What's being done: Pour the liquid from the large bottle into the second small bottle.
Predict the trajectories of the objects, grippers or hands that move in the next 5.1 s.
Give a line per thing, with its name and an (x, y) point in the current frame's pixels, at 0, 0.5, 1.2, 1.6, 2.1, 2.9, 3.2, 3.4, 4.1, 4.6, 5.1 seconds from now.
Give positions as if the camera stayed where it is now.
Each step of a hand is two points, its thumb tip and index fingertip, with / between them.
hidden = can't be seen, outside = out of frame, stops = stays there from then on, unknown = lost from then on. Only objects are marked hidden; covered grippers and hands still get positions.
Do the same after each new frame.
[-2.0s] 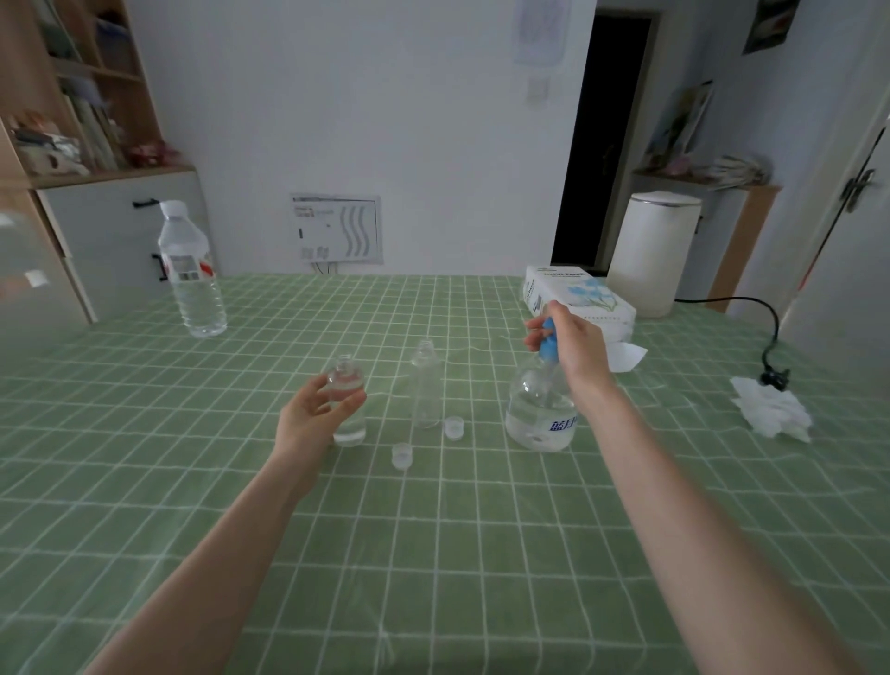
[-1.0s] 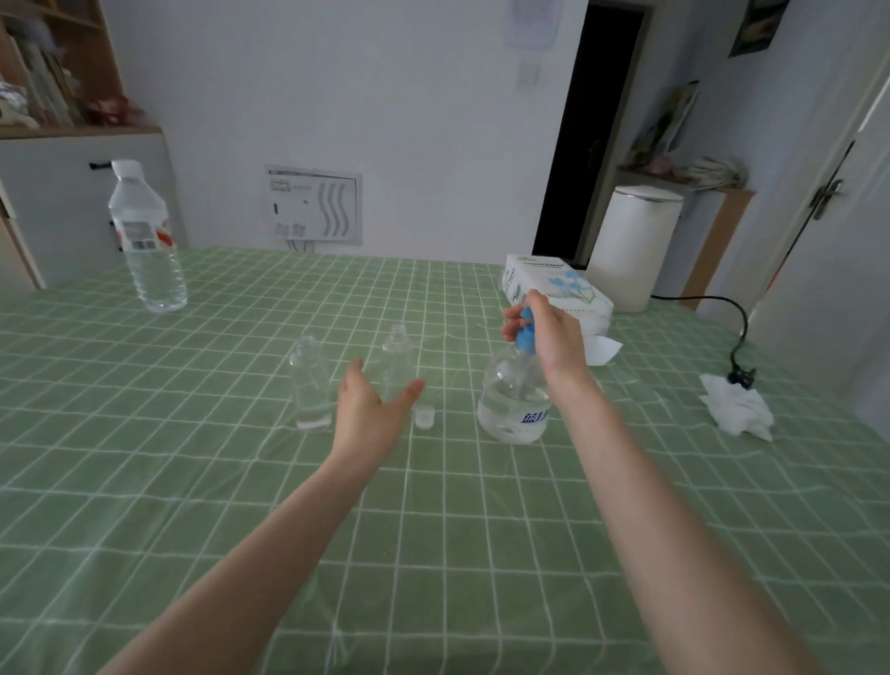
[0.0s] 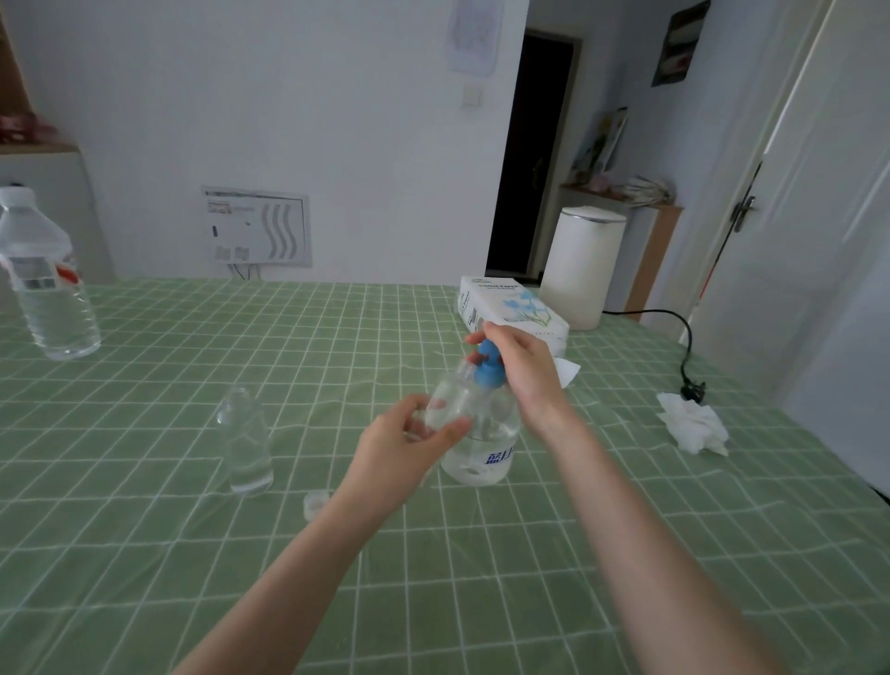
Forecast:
small clear bottle: (445, 404) (464, 399) (461, 400) (459, 407) (461, 408) (462, 410) (460, 408) (457, 417) (461, 414) (461, 410) (458, 417)
left hand: (465, 416)/(449, 404) (484, 395)/(479, 394) (478, 382)/(477, 391) (472, 385)/(482, 392) (475, 390)/(484, 396) (475, 390)/(484, 397) (474, 388)/(485, 395) (476, 396)/(484, 404) (477, 393)/(485, 399) (477, 390)/(487, 397) (475, 397)/(484, 405)
right hand: (482, 324)/(464, 344) (480, 326)/(466, 349) (450, 318)/(450, 351) (457, 343)/(451, 359) (454, 340)/(452, 352) (455, 339)/(458, 346) (456, 341)/(458, 347) (456, 352)/(459, 353) (453, 344)/(457, 347) (456, 333)/(458, 339) (451, 348)/(454, 350)

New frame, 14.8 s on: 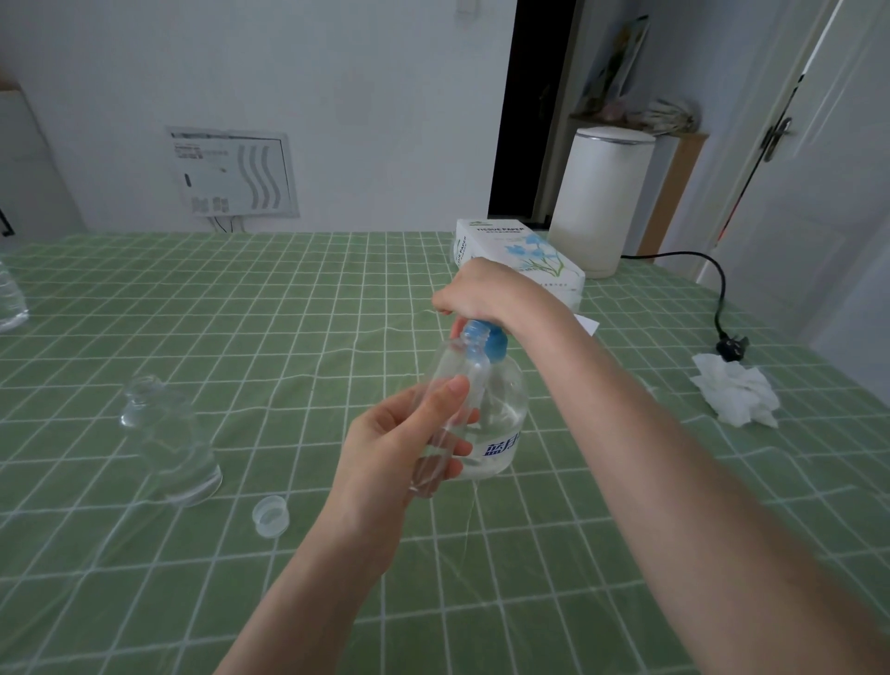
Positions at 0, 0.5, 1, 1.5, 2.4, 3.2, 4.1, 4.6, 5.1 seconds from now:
right hand: (446, 305)/(444, 312) (441, 302)/(442, 309) (444, 290)/(446, 300) (438, 303)/(440, 307) (429, 312)/(435, 318) (431, 316)/(441, 319) (430, 316)/(437, 318) (435, 301)/(439, 304) (443, 301)/(446, 315)

